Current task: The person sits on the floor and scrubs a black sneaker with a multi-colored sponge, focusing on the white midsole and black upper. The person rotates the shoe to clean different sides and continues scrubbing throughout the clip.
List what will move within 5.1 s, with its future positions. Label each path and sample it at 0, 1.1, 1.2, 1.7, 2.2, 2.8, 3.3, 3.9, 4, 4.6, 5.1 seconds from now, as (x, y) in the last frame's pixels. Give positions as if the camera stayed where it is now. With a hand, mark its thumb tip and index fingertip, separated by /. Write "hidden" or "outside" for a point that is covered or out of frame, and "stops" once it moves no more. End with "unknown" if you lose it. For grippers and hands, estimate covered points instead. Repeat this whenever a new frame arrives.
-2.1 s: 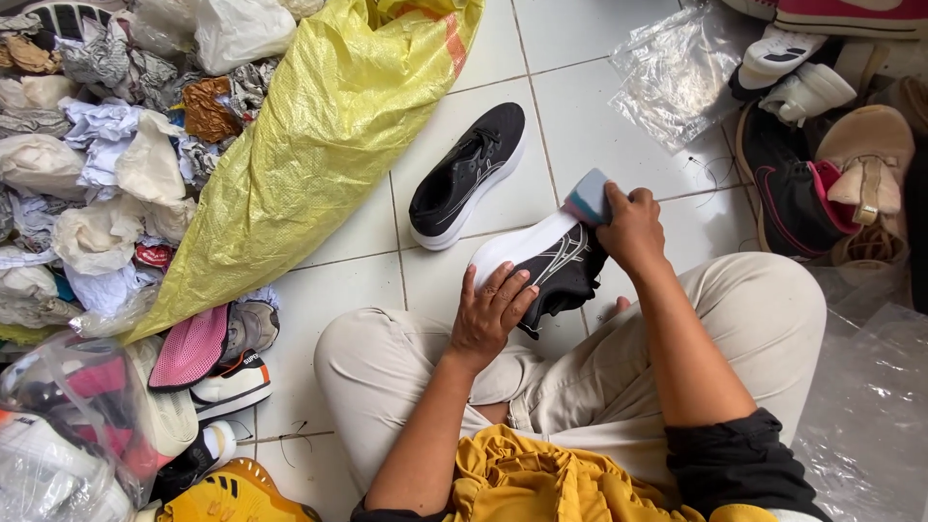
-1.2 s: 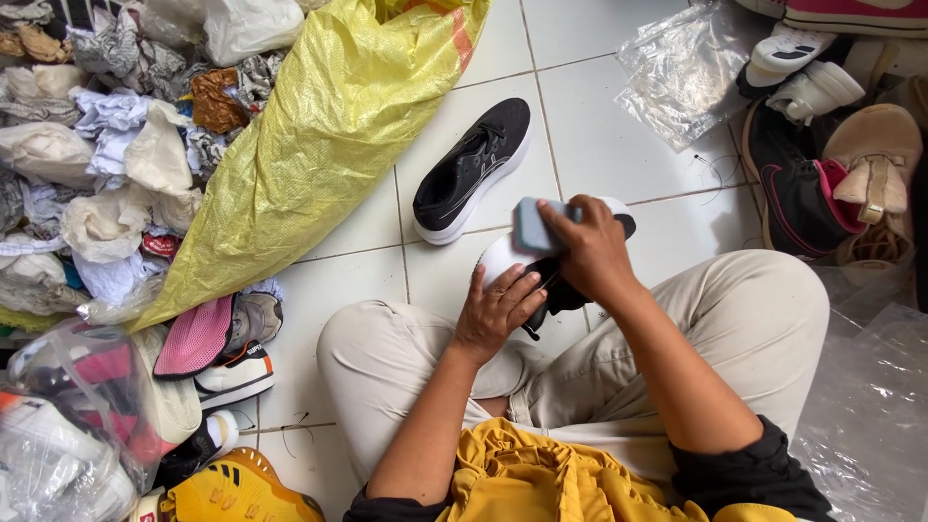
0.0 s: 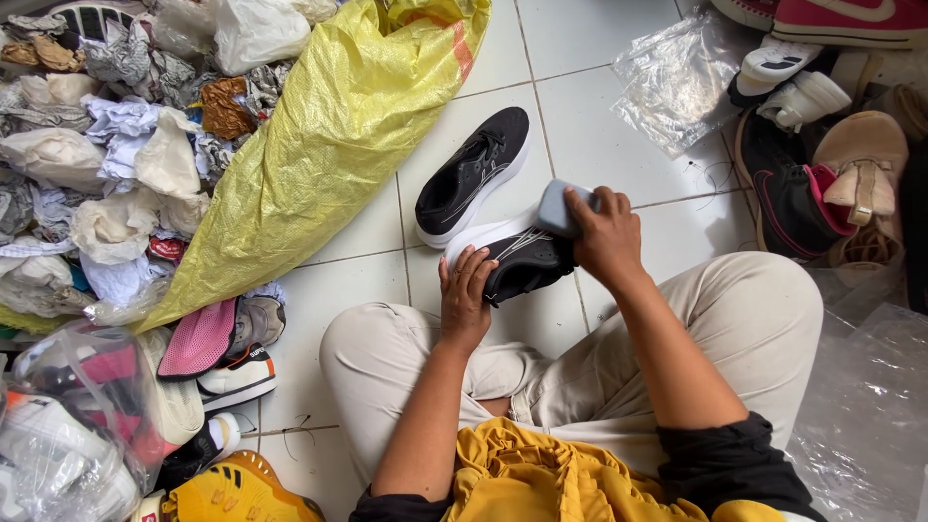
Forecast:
black sneaker with white midsole: (519, 258) (512, 241) (513, 241) (515, 240) (516, 243) (498, 224) (499, 226) (498, 227) (504, 228) (530, 230) (529, 229)
blue and pink layered sponge: (564, 209) (560, 244) (548, 263) (524, 316) (556, 261) (497, 325) (536, 240) (497, 375) (498, 372) (553, 262) (582, 216)
left hand: (480, 293)/(496, 262) (494, 291)/(457, 257) (495, 290)/(458, 256) (488, 292)/(456, 261) (505, 295)/(465, 265) (480, 268)/(462, 265) (468, 255)/(456, 263) (471, 252)/(457, 259) (479, 258)/(459, 261) (502, 283)/(470, 260) (468, 297)/(448, 263)
right hand: (584, 231)/(569, 191) (549, 260)/(572, 232) (533, 280)/(557, 251) (514, 323)/(525, 290) (541, 286)/(561, 255) (513, 343)/(498, 301) (540, 277)/(538, 233) (518, 393)/(494, 359) (519, 388)/(494, 354) (569, 283)/(553, 257) (590, 234)/(598, 210)

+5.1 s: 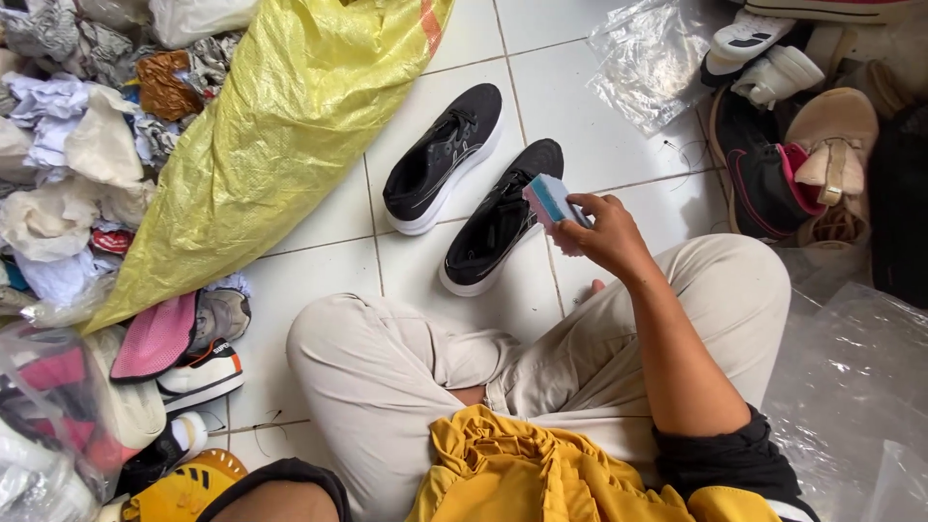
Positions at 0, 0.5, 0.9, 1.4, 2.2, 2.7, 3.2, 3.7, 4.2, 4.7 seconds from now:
black sneaker with white midsole: (502, 218) (502, 218) (502, 218) (502, 218) (505, 224) (513, 224) (481, 247) (475, 245) (474, 233) (472, 247)
blue and pink layered sponge: (554, 207) (547, 208) (543, 212) (551, 191) (530, 204) (474, 282) (570, 184) (505, 239) (460, 308) (514, 201)
left hand: (435, 296)/(413, 262) (385, 318)/(365, 291) (430, 288)/(398, 249) (402, 329)/(359, 290) (483, 292)/(450, 255) (484, 292)/(454, 254) (462, 273)/(428, 263) (448, 263)/(423, 257) (434, 259)/(428, 263) (442, 258)/(433, 258)
right hand: (562, 226)/(570, 201) (553, 226)/(565, 199) (552, 230)/(560, 202) (553, 208)/(570, 180) (526, 233)/(539, 198) (482, 323)/(478, 272) (560, 202)/(593, 172) (481, 275)/(515, 225) (452, 349)/(466, 288) (513, 213)/(532, 183)

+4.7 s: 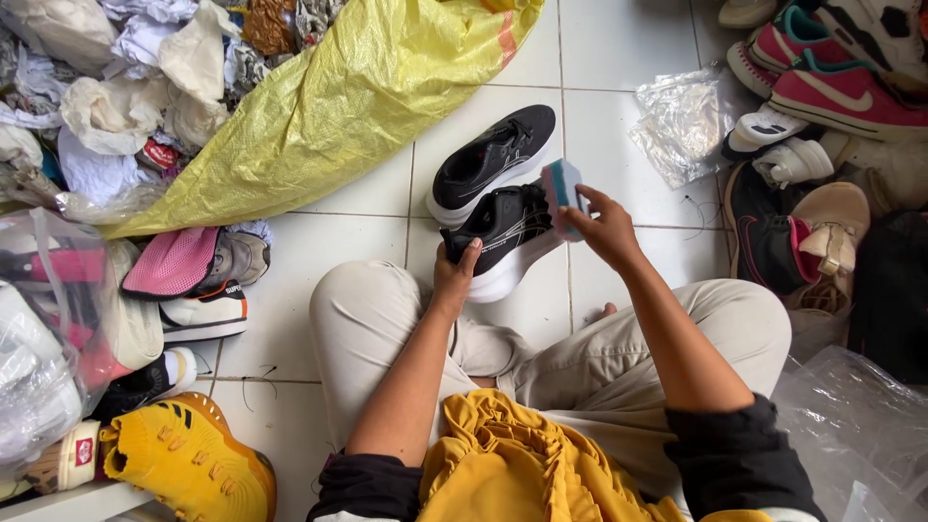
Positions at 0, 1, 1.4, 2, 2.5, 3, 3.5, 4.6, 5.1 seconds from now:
black sneaker with white midsole: (509, 235) (523, 231) (521, 237) (535, 230) (543, 225) (548, 225) (539, 224) (534, 229) (524, 215)
blue and pink layered sponge: (564, 199) (505, 285) (512, 311) (587, 170) (540, 215) (528, 242) (581, 180) (559, 307) (512, 270)
left hand: (488, 234)/(470, 237) (486, 244)/(467, 241) (501, 246)/(472, 235) (530, 286)/(536, 254) (535, 278)/(552, 265) (532, 281)/(535, 276) (533, 287)/(531, 257) (519, 279)/(477, 241) (512, 268)/(483, 230)
right hand: (563, 207)/(582, 188) (484, 310)/(520, 274) (532, 330)/(516, 296) (589, 189)/(603, 166) (554, 247)/(544, 212) (546, 270)/(529, 232) (583, 203)/(596, 180) (588, 321)/(555, 288) (534, 308)/(520, 249)

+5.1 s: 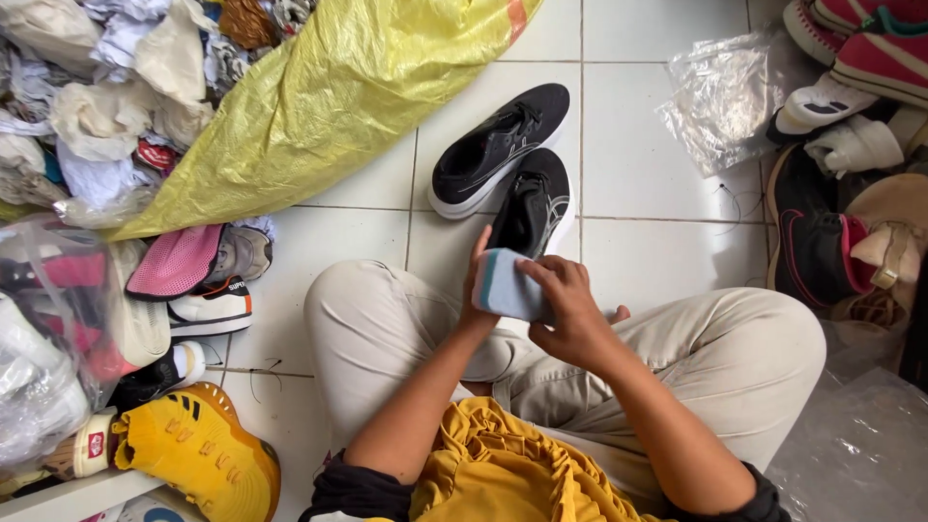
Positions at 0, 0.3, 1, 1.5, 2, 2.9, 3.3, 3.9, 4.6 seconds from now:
black sneaker with white midsole: (531, 220) (540, 237) (538, 254) (543, 234) (540, 236) (539, 237) (529, 240) (545, 245) (541, 245)
blue and pink layered sponge: (512, 286) (551, 240) (646, 207) (544, 259) (486, 334) (497, 334) (584, 224) (544, 290) (650, 203)
left hand: (519, 276)/(488, 234) (507, 257)/(492, 230) (487, 257)/(481, 225) (499, 251)/(486, 227) (493, 253)/(487, 233) (485, 253)/(480, 247) (480, 251)/(479, 251) (497, 253)/(484, 243) (542, 302)/(545, 273)
right hand: (536, 326)/(520, 265) (578, 266)/(560, 219) (636, 242)/(669, 201) (519, 287)/(562, 245) (475, 368)/(496, 311) (489, 378)/(498, 320) (583, 246)/(605, 210) (512, 320)/(547, 289) (648, 215)/(671, 187)

